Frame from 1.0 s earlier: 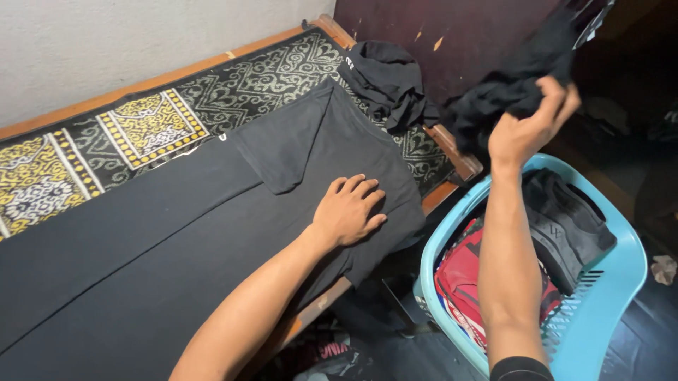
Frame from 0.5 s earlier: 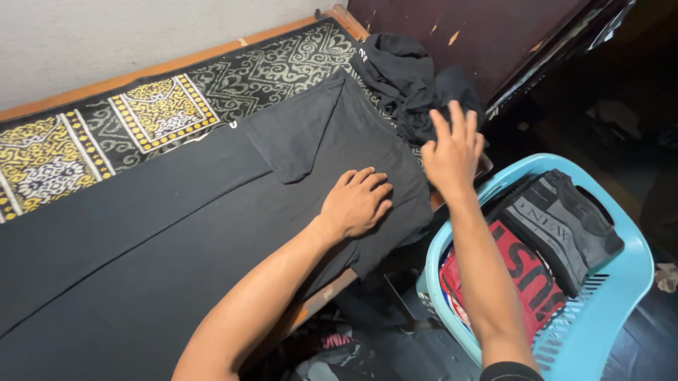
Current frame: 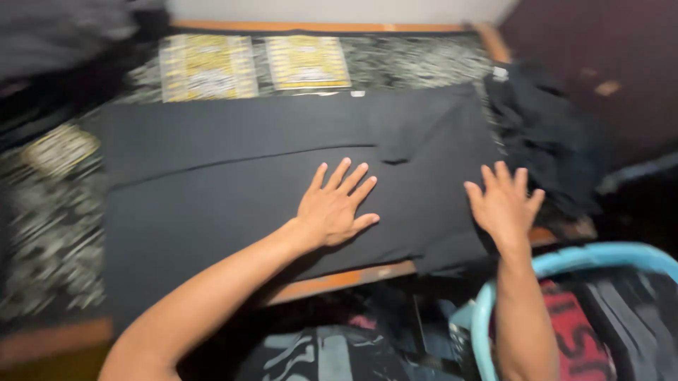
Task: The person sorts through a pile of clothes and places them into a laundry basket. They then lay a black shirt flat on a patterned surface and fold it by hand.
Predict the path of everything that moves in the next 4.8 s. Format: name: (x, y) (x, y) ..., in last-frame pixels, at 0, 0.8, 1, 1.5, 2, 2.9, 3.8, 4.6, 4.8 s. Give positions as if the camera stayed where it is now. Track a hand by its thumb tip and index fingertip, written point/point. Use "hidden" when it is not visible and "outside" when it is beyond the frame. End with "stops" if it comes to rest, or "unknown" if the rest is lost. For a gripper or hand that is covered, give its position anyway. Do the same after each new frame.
partly folded black T-shirt: (297, 185) (297, 185) (297, 185) (353, 172) (350, 179) (343, 180) (344, 170) stops
left hand: (376, 216)/(372, 175) (256, 212)/(244, 178) (275, 226)/(266, 185) (200, 254)/(184, 208) (237, 262)/(235, 255) (146, 300)/(150, 280) (219, 232)/(204, 191) (243, 137)/(231, 111) (206, 135)/(188, 109)
right hand: (464, 188)/(481, 165) (332, 227)/(333, 182) (312, 286)/(302, 229) (283, 262)/(276, 246) (252, 271)/(248, 268) (255, 279)/(247, 272) (271, 200)/(267, 159) (274, 152)/(278, 121) (274, 153)/(279, 122)

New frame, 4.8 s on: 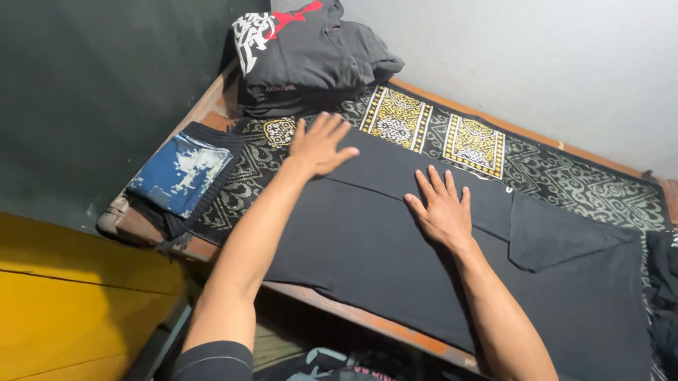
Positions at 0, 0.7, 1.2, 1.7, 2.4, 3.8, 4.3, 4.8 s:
left hand: (356, 154)/(348, 123) (324, 139)/(321, 117) (327, 139)/(326, 118) (328, 130)/(328, 106) (452, 169)/(458, 146) (493, 193)/(499, 167) (502, 198)/(508, 173) (498, 198)/(508, 178)
right hand: (406, 198)/(419, 172) (411, 192)/(423, 165) (332, 150)/(338, 124) (439, 169)/(460, 146) (465, 168)/(474, 147) (498, 187)/(514, 172) (541, 188)/(564, 183) (541, 227)/(564, 223)

